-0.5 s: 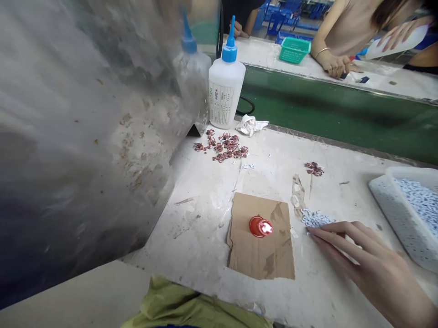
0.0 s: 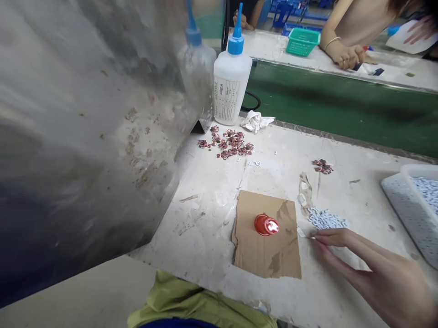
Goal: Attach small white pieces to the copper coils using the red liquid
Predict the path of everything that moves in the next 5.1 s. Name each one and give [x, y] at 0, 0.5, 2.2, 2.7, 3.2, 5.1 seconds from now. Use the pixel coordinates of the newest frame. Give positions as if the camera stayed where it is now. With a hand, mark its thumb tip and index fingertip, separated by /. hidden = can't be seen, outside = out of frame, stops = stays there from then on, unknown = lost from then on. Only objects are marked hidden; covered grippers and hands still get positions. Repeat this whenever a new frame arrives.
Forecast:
copper coil with tan core: hidden [214, 268] [256, 271] [262, 271] [271, 271] hidden
small white piece: [313, 237] [289, 231] hidden hidden [281, 269] hidden
right hand: [323, 245]/[319, 243] [300, 242]/[295, 234] unknown

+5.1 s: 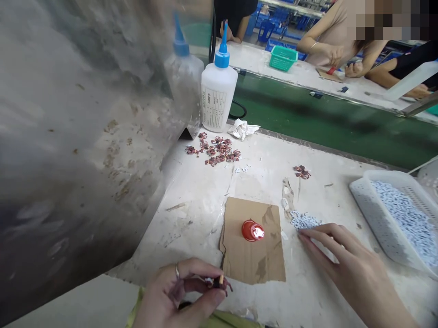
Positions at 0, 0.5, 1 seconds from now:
small white piece: hidden [294, 233] [277, 233]
right hand: [308, 240]/[303, 235] [305, 243]/[296, 237] [288, 237]/[284, 240]

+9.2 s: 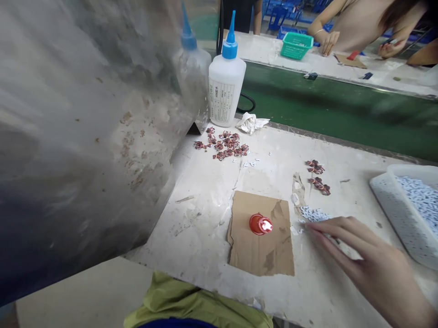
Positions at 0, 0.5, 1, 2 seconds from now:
copper coil with tan core: hidden hidden [189, 309] [231, 264]
small white piece: hidden hidden [304, 237] [274, 226]
right hand: [321, 236]/[311, 230] [334, 262]/[305, 244] [313, 248]/[311, 241] [283, 234]/[276, 229]

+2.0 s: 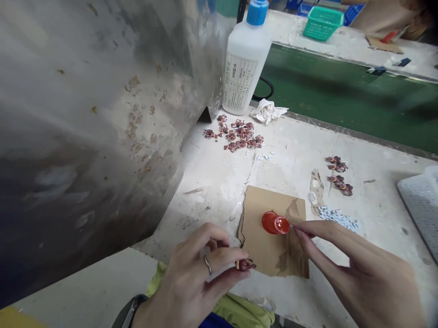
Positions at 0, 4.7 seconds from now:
right hand: [303, 235]/[294, 228] [336, 255]/[327, 243]

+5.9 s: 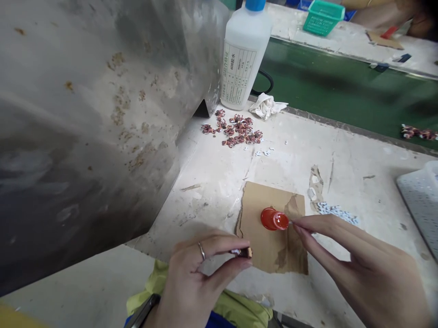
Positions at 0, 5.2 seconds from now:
copper coil with tan core: [245, 252] [339, 169]
left hand: [251, 259]/[254, 248] [239, 284]/[247, 276]
right hand: [305, 233]/[292, 227] [310, 237]/[304, 234]

